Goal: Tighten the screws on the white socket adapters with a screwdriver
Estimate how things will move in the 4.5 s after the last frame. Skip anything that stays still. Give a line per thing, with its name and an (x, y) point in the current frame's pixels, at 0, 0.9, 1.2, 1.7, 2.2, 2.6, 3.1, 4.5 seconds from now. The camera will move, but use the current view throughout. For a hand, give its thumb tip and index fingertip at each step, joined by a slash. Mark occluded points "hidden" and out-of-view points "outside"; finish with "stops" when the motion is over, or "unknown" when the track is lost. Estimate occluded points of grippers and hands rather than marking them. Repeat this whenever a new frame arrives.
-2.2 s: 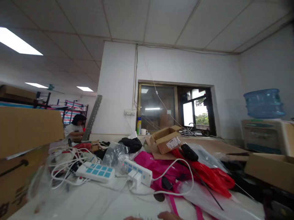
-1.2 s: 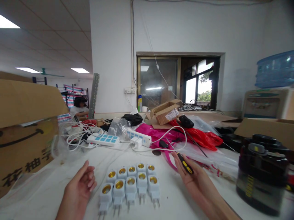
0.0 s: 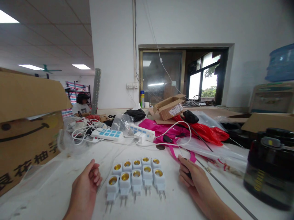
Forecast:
black and yellow screwdriver: (185, 165) (183, 161) (176, 153) (170, 156) (169, 157) (169, 156) (170, 156) (177, 155)
white socket adapter: (156, 163) (156, 163) (156, 163) (156, 163) (156, 163) (156, 163) (156, 163) (161, 159)
left hand: (97, 159)/(98, 166) (96, 159)/(97, 164) (97, 159)/(99, 163) (110, 160)/(114, 159) (113, 158)/(117, 159) (112, 157)/(116, 160) (115, 158)/(117, 160) (124, 166)/(125, 158)
right hand: (177, 154)/(182, 165) (171, 153)/(174, 167) (163, 151)/(164, 152) (156, 158)/(157, 159) (156, 160)/(156, 158) (156, 161)/(157, 159) (157, 160)/(158, 158) (162, 155)/(165, 153)

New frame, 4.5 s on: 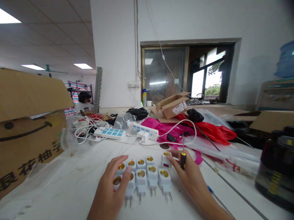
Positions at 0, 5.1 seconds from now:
black and yellow screwdriver: (183, 155) (162, 192)
right hand: (168, 155)/(170, 153) (152, 182)/(156, 166)

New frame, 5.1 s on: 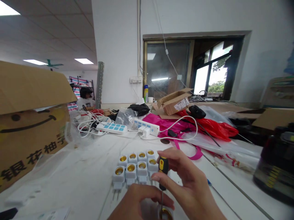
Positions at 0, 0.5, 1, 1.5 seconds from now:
right hand: (153, 171)/(158, 157) (160, 168)/(161, 157) (162, 170)/(151, 161) (159, 169)/(159, 159)

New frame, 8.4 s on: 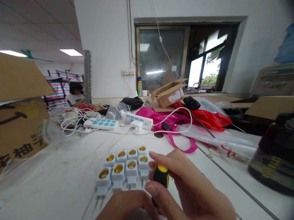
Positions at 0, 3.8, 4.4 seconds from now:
black and yellow screwdriver: (159, 186) hidden (162, 196)
left hand: outside outside/(161, 218) outside/(158, 215)

